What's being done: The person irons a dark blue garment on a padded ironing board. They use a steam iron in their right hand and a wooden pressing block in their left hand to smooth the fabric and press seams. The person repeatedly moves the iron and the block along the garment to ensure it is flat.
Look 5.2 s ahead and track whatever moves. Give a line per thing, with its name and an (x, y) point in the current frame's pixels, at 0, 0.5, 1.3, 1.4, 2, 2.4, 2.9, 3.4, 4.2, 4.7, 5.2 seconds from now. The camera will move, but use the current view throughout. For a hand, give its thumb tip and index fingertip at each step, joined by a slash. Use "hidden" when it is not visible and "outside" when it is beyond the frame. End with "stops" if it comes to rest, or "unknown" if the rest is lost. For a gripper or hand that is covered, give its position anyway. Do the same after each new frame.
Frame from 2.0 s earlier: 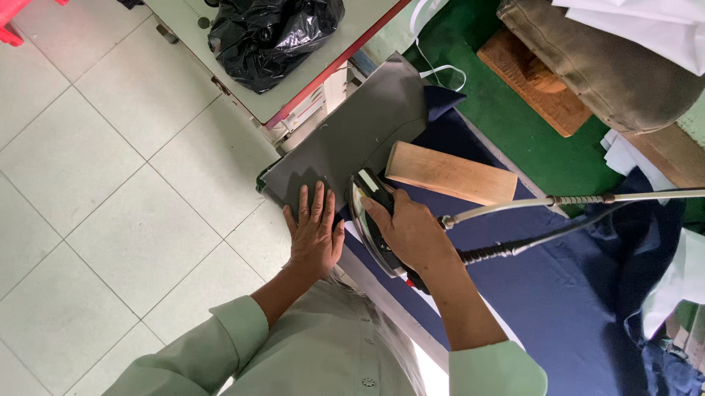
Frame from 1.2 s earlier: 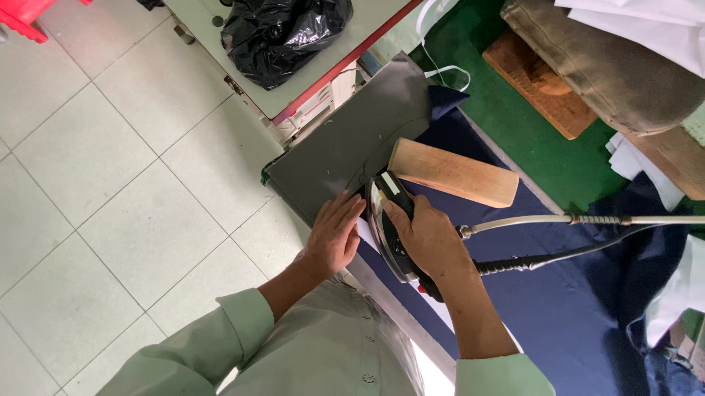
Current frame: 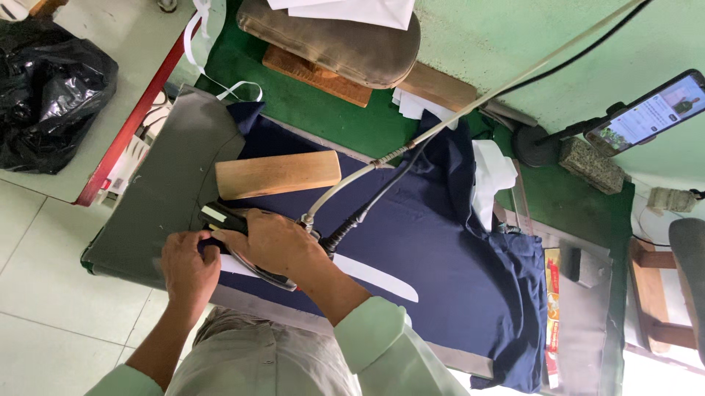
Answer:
steam iron with black handle: (258, 243) (226, 237) stops
left hand: (208, 249)/(207, 237) (208, 263)/(181, 241) stops
right hand: (218, 233)/(250, 231) (178, 226)/(216, 229) (170, 226)/(215, 226) (169, 227)/(214, 227) (173, 224)/(216, 223) stops

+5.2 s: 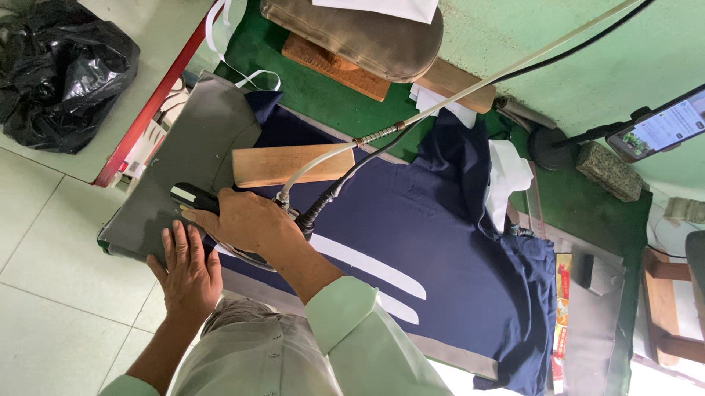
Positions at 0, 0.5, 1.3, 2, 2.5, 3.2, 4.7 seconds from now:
steam iron with black handle: (238, 225) (238, 225) (236, 228) (266, 239) (264, 238) (252, 234) (353, 275)
left hand: (214, 253)/(193, 229) (214, 253)/(193, 229) (213, 255)/(192, 230) (206, 252)/(209, 231) (211, 238)/(217, 226) (221, 263)/(204, 234) (320, 187)/(333, 148)
right hand: (190, 213)/(228, 213) (189, 213)/(228, 213) (186, 214)/(227, 214) (225, 221)/(261, 219) (224, 216)/(261, 215) (208, 212)/(246, 213) (322, 276)/(342, 264)

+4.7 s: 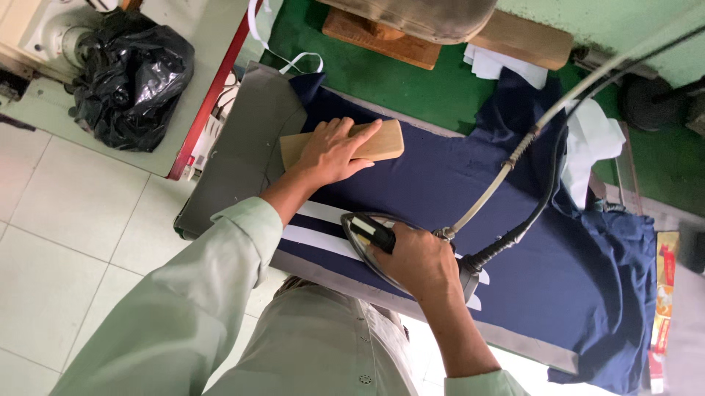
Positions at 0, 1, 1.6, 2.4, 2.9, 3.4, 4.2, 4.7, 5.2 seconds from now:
steam iron with black handle: (408, 253) (444, 264) (431, 256) (434, 203) (333, 202) (318, 210) (437, 254) (497, 275) (496, 286)
wooden pressing block: (343, 146) (311, 219) (291, 221) (271, 165) (227, 166) (218, 169) (300, 211) (383, 244) (344, 180)
left hand: (369, 164)/(380, 122) (339, 242)/(355, 220) (324, 232)/(334, 202) (307, 168)/(297, 134) (259, 163)/(233, 129) (248, 166)/(224, 133) (329, 231)/(345, 210) (403, 277)/(423, 264) (375, 195)/(388, 168)
right hand: (375, 254)/(395, 242) (418, 253)/(442, 250) (405, 248)/(425, 243) (410, 183)/(434, 187) (283, 208)/(318, 198) (272, 211)/(304, 201) (411, 236)/(437, 237) (479, 253)/(504, 267) (465, 286)/(486, 281)

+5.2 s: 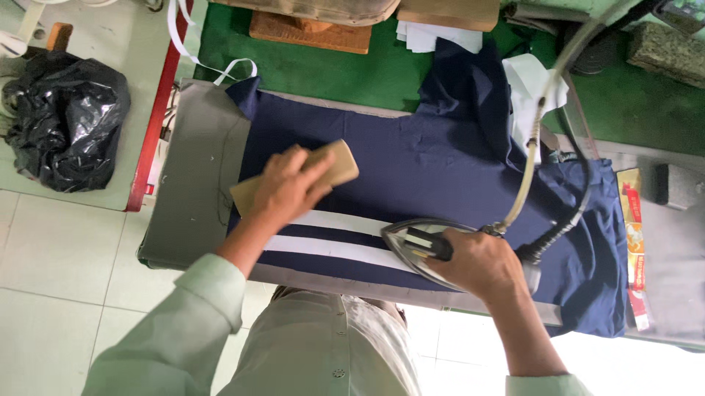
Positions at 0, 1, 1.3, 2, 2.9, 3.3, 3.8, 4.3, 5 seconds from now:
steam iron with black handle: (458, 255) (409, 231) (391, 239) (329, 228) (289, 225) (266, 220) (256, 212) stops
wooden pressing block: (295, 179) (272, 163) (267, 160) stops
left hand: (328, 188)/(335, 160) (306, 171)/(312, 140) (292, 203)/(305, 185) (240, 234)/(238, 222) (237, 233)/(238, 222) (213, 238)/(206, 224) (244, 255)/(212, 237) (254, 259)/(215, 240) (255, 257)/(216, 239)
right hand: (428, 261)/(449, 252) (376, 242)/(391, 226) (360, 256)/(375, 239) (296, 246)/(317, 225) (250, 240)/(279, 216) (222, 235)/(255, 214) (211, 223)/(243, 209) stops

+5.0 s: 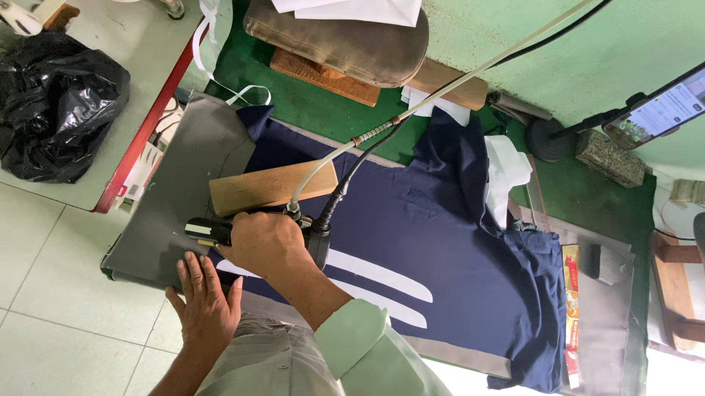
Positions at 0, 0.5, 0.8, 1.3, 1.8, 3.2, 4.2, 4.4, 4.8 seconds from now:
steam iron with black handle: (260, 236) (261, 236) (260, 237) (261, 236) (261, 236) (260, 239) (262, 243) (273, 243) (317, 260)
left hand: (240, 282)/(203, 258) (240, 282)/(203, 258) (240, 282)/(203, 258) (241, 282)/(204, 258) (240, 282)/(204, 258) (241, 283)/(203, 258) (241, 284)/(205, 261) (235, 281)/(205, 258) (258, 194)/(253, 172)
right hand: (218, 245)/(248, 237) (217, 245)/(247, 238) (217, 246)/(247, 236) (219, 246)/(249, 236) (219, 246)/(249, 235) (218, 247)/(248, 236) (221, 251)/(250, 239) (233, 249)/(259, 238) (277, 256)/(305, 247)

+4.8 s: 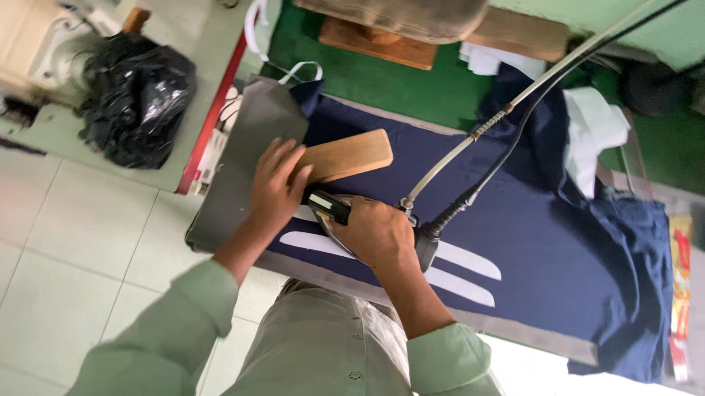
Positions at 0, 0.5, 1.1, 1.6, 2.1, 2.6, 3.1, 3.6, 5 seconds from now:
steam iron with black handle: (370, 229) (427, 253) (439, 258) (451, 268) (493, 261) (539, 276) (522, 275) (502, 261) (467, 251)
wooden pressing block: (333, 160) (339, 153) (331, 220) (329, 219) (383, 233) (396, 239) (362, 221) (349, 214) (333, 169)
left hand: (310, 166)/(304, 144) (362, 175)/(377, 136) (351, 250)/(374, 231) (349, 249)/(371, 226) (404, 260)/(426, 239) (421, 263)/(435, 238) (391, 237)/(398, 207) (378, 227)/(383, 200) (344, 217)/(350, 206)
right hand: (331, 224)/(358, 216) (400, 230)/(425, 238) (416, 226)/(439, 239) (432, 239)/(455, 254) (480, 231)/(501, 247) (518, 255)/(539, 262) (489, 278)/(510, 267) (473, 265)/(492, 252) (441, 262)/(456, 247)

